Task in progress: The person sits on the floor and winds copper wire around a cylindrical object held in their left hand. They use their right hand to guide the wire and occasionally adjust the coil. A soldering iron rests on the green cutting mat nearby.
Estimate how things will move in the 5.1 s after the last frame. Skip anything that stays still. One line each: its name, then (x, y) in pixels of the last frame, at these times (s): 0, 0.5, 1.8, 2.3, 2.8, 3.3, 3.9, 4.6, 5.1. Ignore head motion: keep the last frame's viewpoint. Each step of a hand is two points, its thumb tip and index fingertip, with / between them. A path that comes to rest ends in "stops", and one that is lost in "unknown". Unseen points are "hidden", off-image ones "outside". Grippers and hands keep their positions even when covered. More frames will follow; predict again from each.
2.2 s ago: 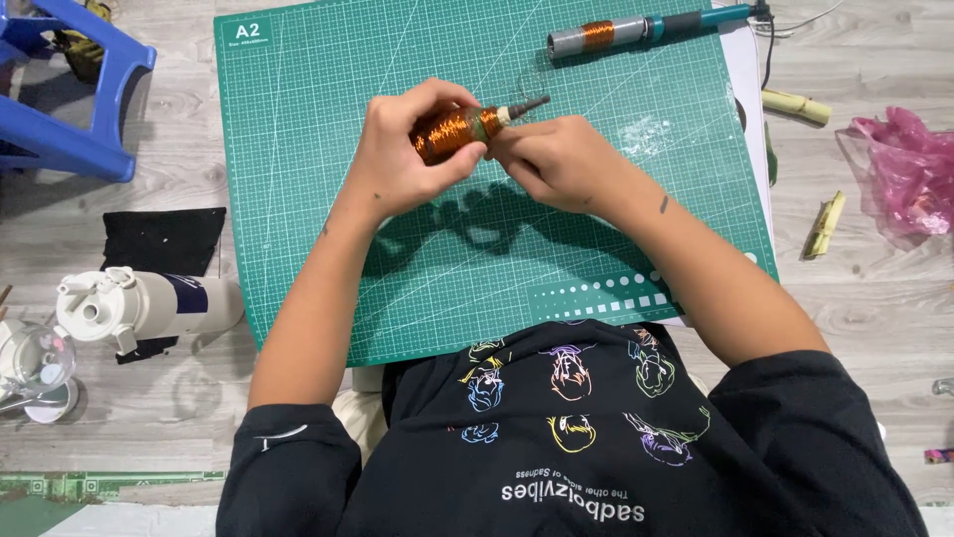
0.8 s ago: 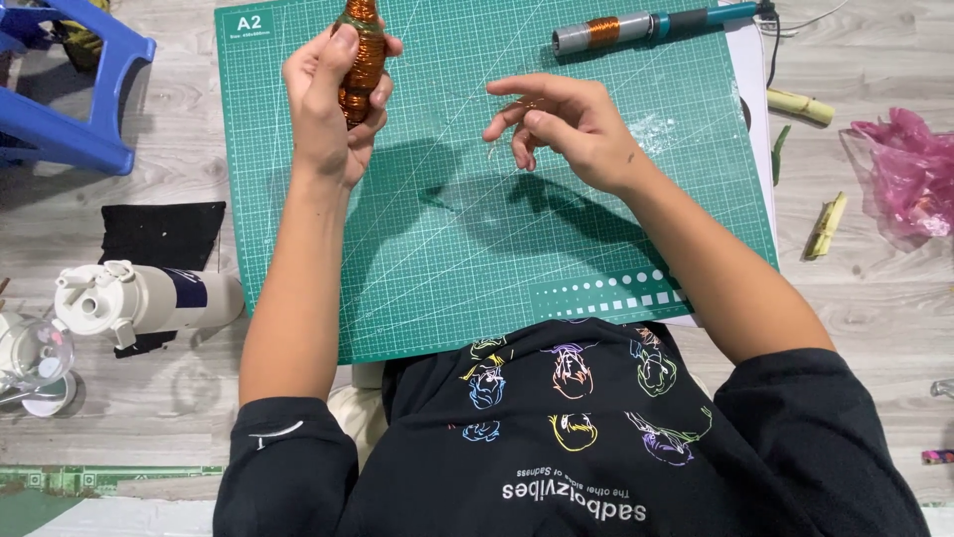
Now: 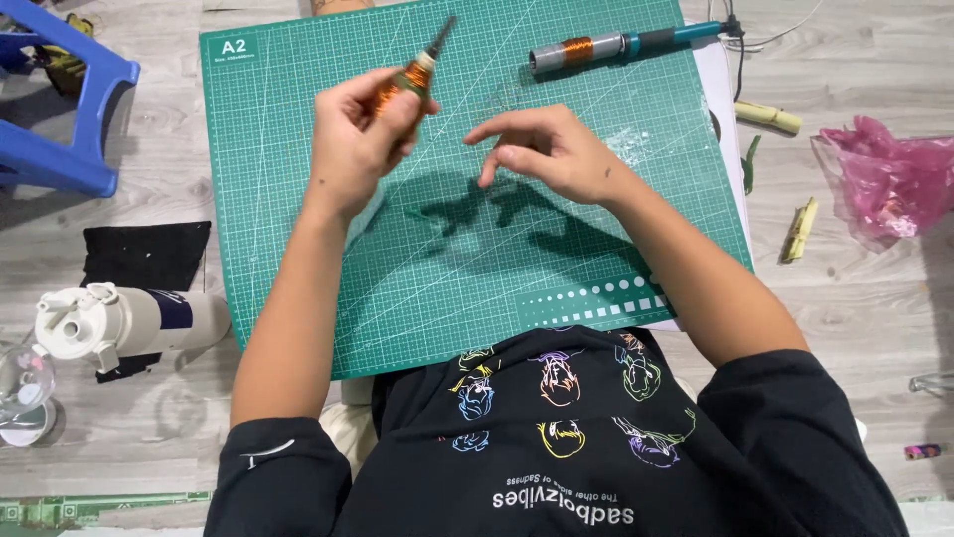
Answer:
cylindrical copper wire spool with dark pointed tip: (402, 92) (437, 120) (473, 196) (460, 157) (437, 119) (408, 90) (395, 84) (415, 92) (423, 96)
loose tangle of thin copper wire: (499, 127) (511, 108) (519, 97) (510, 93) (501, 89) (475, 86) (462, 74) (489, 110) (489, 114)
left hand: (419, 99)/(430, 93) (462, 131)/(453, 106) (487, 233)/(487, 174) (489, 185)/(491, 140) (469, 137)/(460, 103) (438, 95)/(436, 88) (408, 74)/(418, 75) (438, 96)/(446, 86) (450, 104)/(454, 90)
right hand: (494, 158)/(465, 139) (485, 167)/(479, 164) (501, 152)/(501, 156) (506, 157)/(483, 145) (486, 148)/(478, 90) (479, 142)/(473, 120) (485, 136)/(485, 132) (509, 112)/(503, 92) (507, 107)/(499, 116)

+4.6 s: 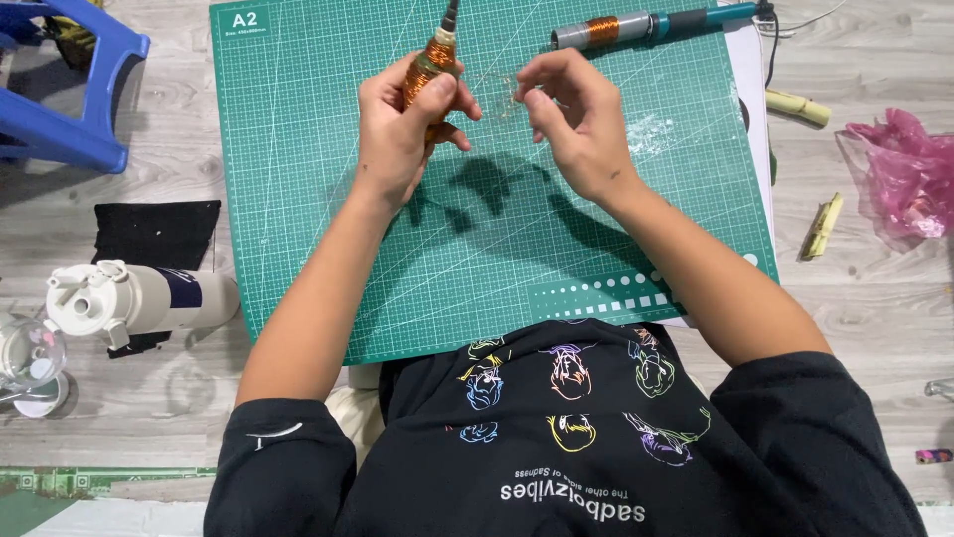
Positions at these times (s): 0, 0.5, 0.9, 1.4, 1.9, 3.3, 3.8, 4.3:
cylindrical copper wire spool with dark pointed tip: (428, 78) (436, 82) (411, 70) (417, 74) (433, 84) (413, 79) (385, 60) (408, 68)
left hand: (452, 82)/(461, 72) (464, 91)/(468, 77) (434, 67)/(443, 54) (443, 77)/(447, 70) (462, 94)/(466, 70) (439, 85)/(444, 66) (414, 58)/(417, 55) (432, 67)/(438, 76)
right hand: (525, 101)/(520, 79) (522, 95)/(514, 105) (568, 67)/(566, 81) (568, 55)/(567, 47) (529, 92)/(525, 84) (534, 93)/(519, 85) (547, 79)/(553, 96) (590, 46)/(611, 81)

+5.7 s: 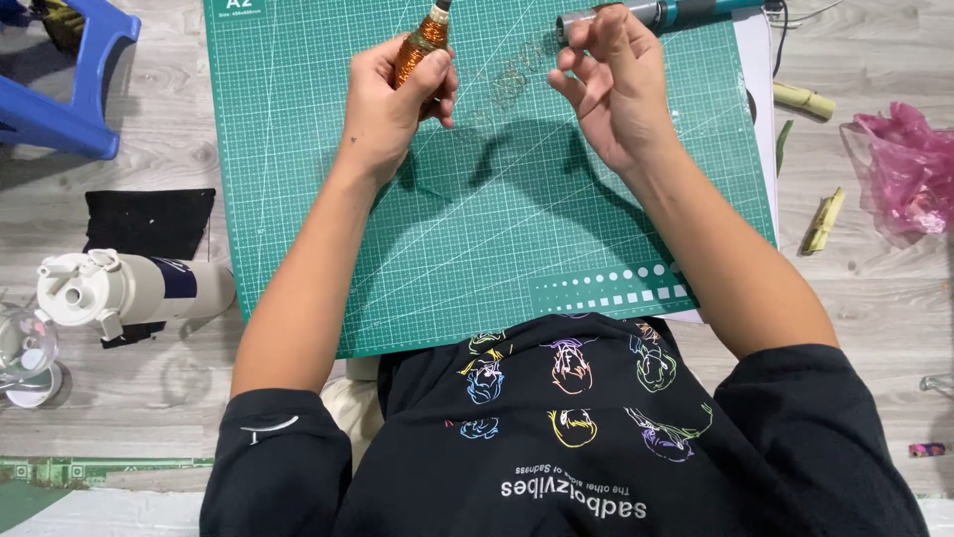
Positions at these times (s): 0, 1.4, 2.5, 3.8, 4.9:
cylindrical copper wire spool with dark pointed tip: (422, 60) (426, 61) (427, 61) (361, 43) (451, 90)
loose tangle of thin copper wire: (514, 78) (514, 79) (519, 70) (506, 68) (538, 81)
left hand: (448, 57)/(453, 67) (454, 57)/(454, 79) (449, 50)/(459, 62) (378, 20)/(389, 34) (490, 117)/(472, 96)
right hand: (621, 22)/(599, 34) (558, 74)/(561, 79) (637, 46)/(648, 58) (541, 120)/(502, 74) (510, 145)/(492, 130)

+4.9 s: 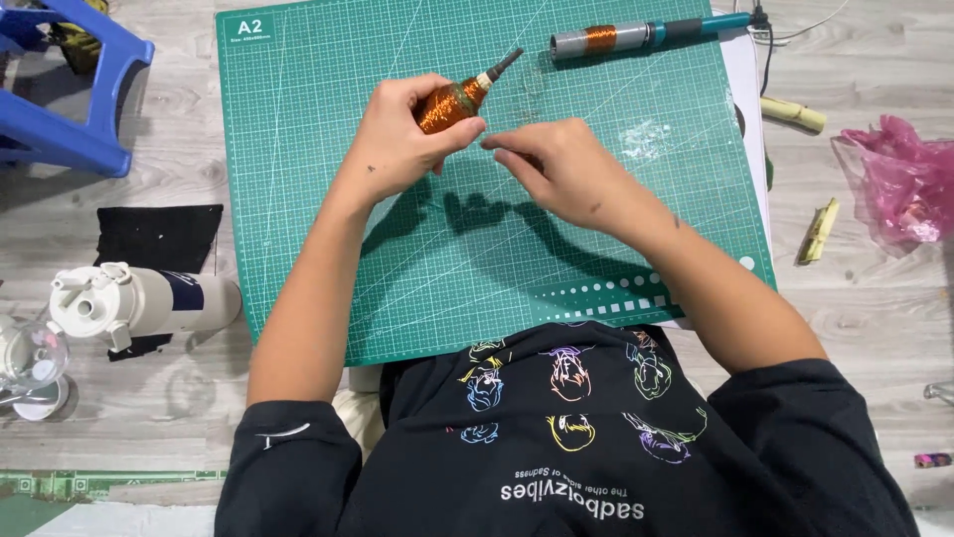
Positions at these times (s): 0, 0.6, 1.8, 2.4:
cylindrical copper wire spool with dark pointed tip: (447, 107) (481, 156) (485, 149) (512, 192)
left hand: (484, 133)/(468, 113) (480, 186)/(480, 123) (481, 152)/(475, 124) (510, 170)/(508, 165)
right hand: (504, 159)/(487, 144) (527, 148)/(513, 145) (522, 156)/(517, 157) (543, 140)/(537, 141)

